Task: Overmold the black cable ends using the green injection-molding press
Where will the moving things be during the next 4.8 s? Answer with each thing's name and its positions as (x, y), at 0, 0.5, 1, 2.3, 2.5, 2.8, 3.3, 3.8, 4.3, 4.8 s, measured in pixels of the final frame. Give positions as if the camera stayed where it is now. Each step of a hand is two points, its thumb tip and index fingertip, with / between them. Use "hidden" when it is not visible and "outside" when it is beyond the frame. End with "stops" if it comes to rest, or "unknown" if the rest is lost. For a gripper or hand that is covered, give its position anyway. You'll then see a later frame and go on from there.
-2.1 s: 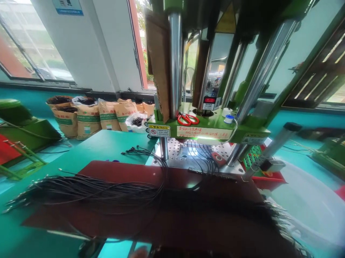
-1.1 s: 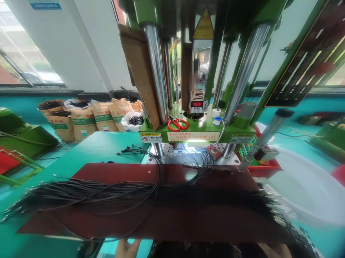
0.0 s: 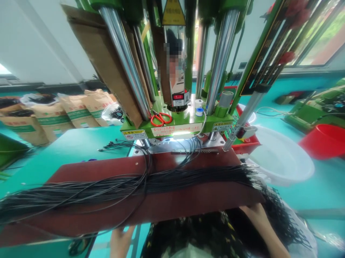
bunch of black cables with metal plugs: hidden hidden hidden (240, 176) (247, 170) (245, 167) (247, 169) (251, 174) (252, 173) (252, 176)
left hand: (136, 214)/(131, 207) (168, 230)/(168, 228) (196, 181)/(197, 180) (226, 185)/(224, 190) (243, 175)/(241, 178) (241, 168)/(237, 175) (242, 169)/(234, 173) (248, 174)/(240, 176) (245, 177)/(240, 178) (246, 174)/(241, 183)
right hand: (238, 201)/(240, 194) (243, 203)/(240, 199) (255, 223)/(246, 203) (256, 158)/(242, 154) (253, 165)/(246, 153) (255, 160)/(247, 161) (269, 161)/(259, 160) (279, 159)/(276, 148) (278, 158)/(272, 150) (272, 158)/(265, 153)

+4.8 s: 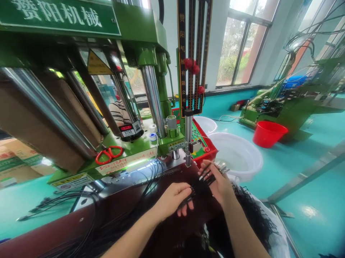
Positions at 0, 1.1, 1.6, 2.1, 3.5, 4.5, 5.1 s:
metal connector jig bar: (160, 176) (160, 176) (160, 176) (179, 173) (187, 178) (188, 181) (190, 182)
bunch of black cables with metal plugs: (199, 188) (186, 221) (164, 211) (157, 215) (180, 209) (178, 210) (178, 211)
left hand: (193, 188)/(193, 198) (192, 215)/(194, 210) (168, 202)/(173, 207) (161, 203)/(163, 208) (188, 201)/(186, 206) (186, 197)/(183, 205) (182, 193)/(178, 202)
right hand: (211, 165)/(207, 162) (160, 199)/(159, 203) (167, 176)/(163, 172) (180, 181)/(177, 182) (189, 197)/(187, 190) (189, 197)/(187, 190) (190, 196)/(188, 187)

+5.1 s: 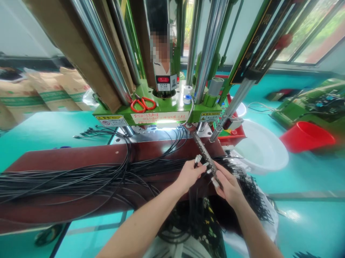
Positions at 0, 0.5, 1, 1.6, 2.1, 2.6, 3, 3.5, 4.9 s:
metal connector jig bar: (206, 157) (205, 158) (203, 162) (202, 163) (200, 165) (200, 166) (201, 167) (199, 170) (200, 159)
bunch of black cables with metal plugs: (201, 177) (197, 180) (196, 182) (194, 184) (193, 185) (193, 186) (193, 188) (192, 190) (196, 177)
left hand: (208, 164)/(202, 170) (194, 157)/(197, 163) (198, 163)/(193, 168) (188, 159)/(187, 170) (193, 162)/(186, 175) (192, 163)/(184, 177) (187, 158)/(184, 175) (187, 160)/(178, 176) (178, 169)/(176, 167)
right hand: (216, 170)/(211, 161) (214, 170)/(210, 162) (212, 172)/(208, 163) (211, 173)/(207, 165) (212, 174)/(205, 166) (211, 175)/(204, 166) (213, 175)/(206, 166) (212, 178)/(204, 169) (215, 166)/(211, 162)

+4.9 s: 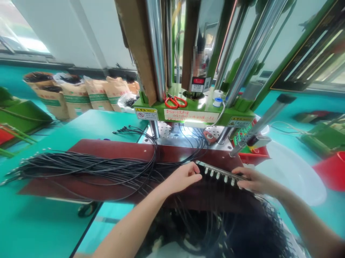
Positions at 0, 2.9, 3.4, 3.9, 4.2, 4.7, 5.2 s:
metal connector jig bar: (221, 172) (198, 156) stops
metal connector jig bar: hidden hidden hidden hidden (189, 128) (182, 138) (189, 139)
bunch of black cables with metal plugs: (216, 189) (199, 168) stops
bunch of black cables with overmolded ends: (198, 145) (198, 138) (200, 134) (206, 145) (197, 150) (183, 176) (161, 189)
left hand: (201, 176)/(198, 175) (197, 134)/(198, 133) (197, 131)/(199, 130) (208, 139)/(213, 141) (199, 148)/(198, 154) (182, 178)/(179, 188) (152, 189)/(151, 203)

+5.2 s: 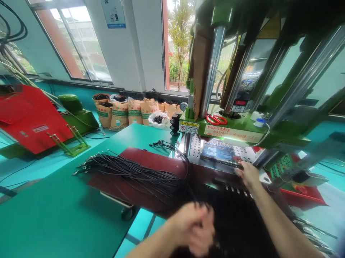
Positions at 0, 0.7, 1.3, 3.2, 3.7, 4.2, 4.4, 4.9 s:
metal connector jig bar: (232, 183) (232, 183) (244, 186) hidden hidden hidden hidden hidden
metal connector jig bar: (221, 161) (228, 171) (229, 172) (229, 172) hidden hidden hidden hidden
bunch of black cables with metal plugs: (233, 201) (233, 201) (244, 207) (226, 158) (223, 160) (223, 160) (223, 160) (225, 164)
bunch of black cables with overmolded ends: (202, 209) (163, 146) (167, 145) stops
left hand: (205, 206)/(201, 221) (166, 142)/(167, 144) (231, 213)/(229, 215) (218, 149)/(216, 149) (209, 150)/(209, 146) (214, 148)/(214, 146) (212, 148)/(213, 147) (221, 150)/(219, 149)
right hand: (239, 161)/(239, 162) (253, 184)/(248, 179) (271, 195)/(259, 193) unknown

